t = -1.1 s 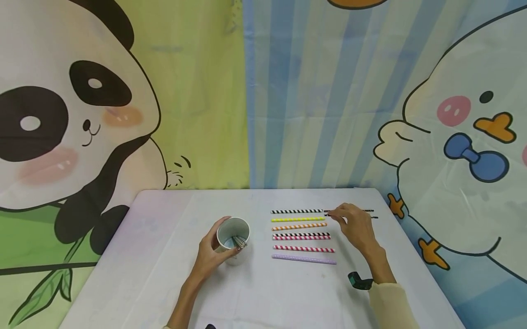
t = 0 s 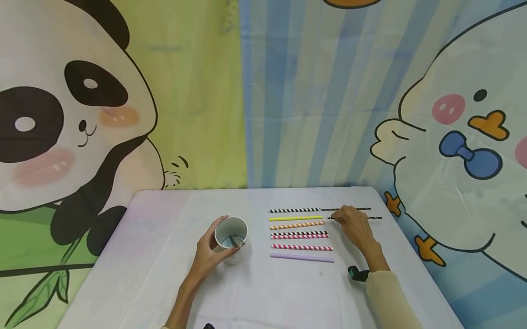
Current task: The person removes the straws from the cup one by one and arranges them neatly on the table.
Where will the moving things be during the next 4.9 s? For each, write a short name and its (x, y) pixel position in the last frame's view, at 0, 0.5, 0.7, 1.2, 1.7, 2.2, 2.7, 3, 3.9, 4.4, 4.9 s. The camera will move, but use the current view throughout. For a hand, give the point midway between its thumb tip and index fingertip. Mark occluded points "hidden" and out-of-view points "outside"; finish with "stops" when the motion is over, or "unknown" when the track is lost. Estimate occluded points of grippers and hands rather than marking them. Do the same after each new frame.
right hand: (332, 219) (332, 217) (332, 216) (331, 218) (330, 217) (330, 217) (330, 217) (330, 217) (330, 206) (314, 200) (282, 210)

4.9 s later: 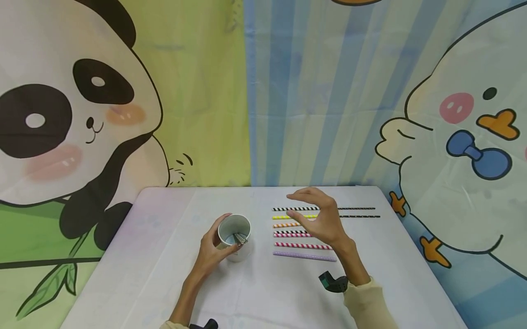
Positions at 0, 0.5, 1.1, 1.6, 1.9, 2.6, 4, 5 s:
plain black straw: hidden hidden hidden hidden hidden (232, 240) (237, 223) (274, 208)
right hand: (285, 208) (242, 236) (231, 248) (234, 248) (233, 248) (224, 244) (237, 216) (272, 204)

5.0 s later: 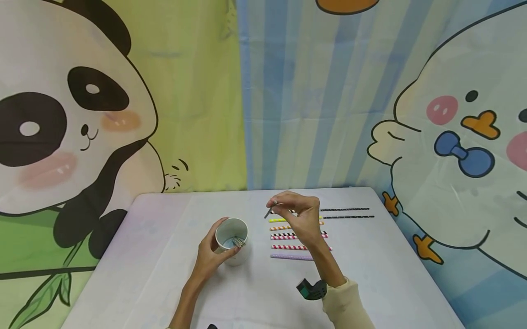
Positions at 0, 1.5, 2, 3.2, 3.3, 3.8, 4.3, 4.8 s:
plain black straw: (271, 210) (320, 208) (338, 213) (351, 221) stops
right hand: (268, 206) (310, 209) (318, 214) (330, 224) stops

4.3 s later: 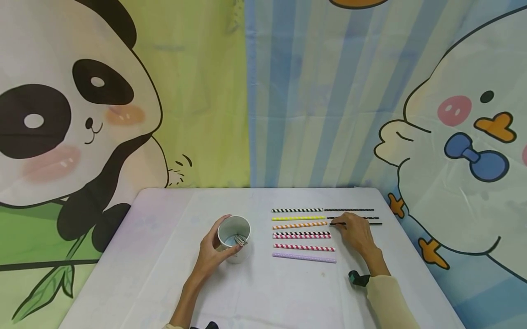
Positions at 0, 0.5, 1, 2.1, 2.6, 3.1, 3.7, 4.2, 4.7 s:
right hand: (334, 225) (333, 225) (333, 225) (330, 215) (313, 212) (280, 219) (237, 246) (234, 250) (235, 250)

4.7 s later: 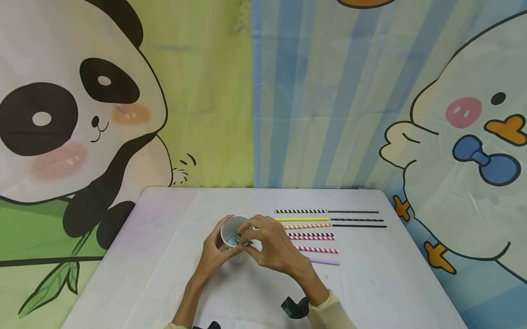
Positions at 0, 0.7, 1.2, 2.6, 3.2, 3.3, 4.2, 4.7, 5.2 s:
black and white striped straw: hidden (236, 245) (231, 246) (226, 243) (231, 233) (235, 234) (272, 224) (292, 225) (314, 228)
right hand: (238, 250) (227, 250) (216, 252) (216, 247) (228, 235) (232, 234) (266, 227) (283, 226) (295, 228)

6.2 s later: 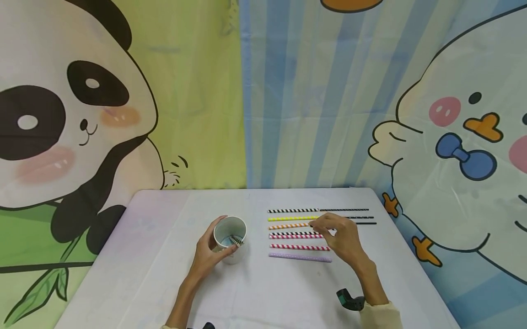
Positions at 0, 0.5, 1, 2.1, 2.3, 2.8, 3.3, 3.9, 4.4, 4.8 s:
black and white striped straw: (333, 229) (345, 233) (351, 234) (356, 234) (355, 232) stops
right hand: (312, 229) (322, 234) (327, 236) (332, 234) stops

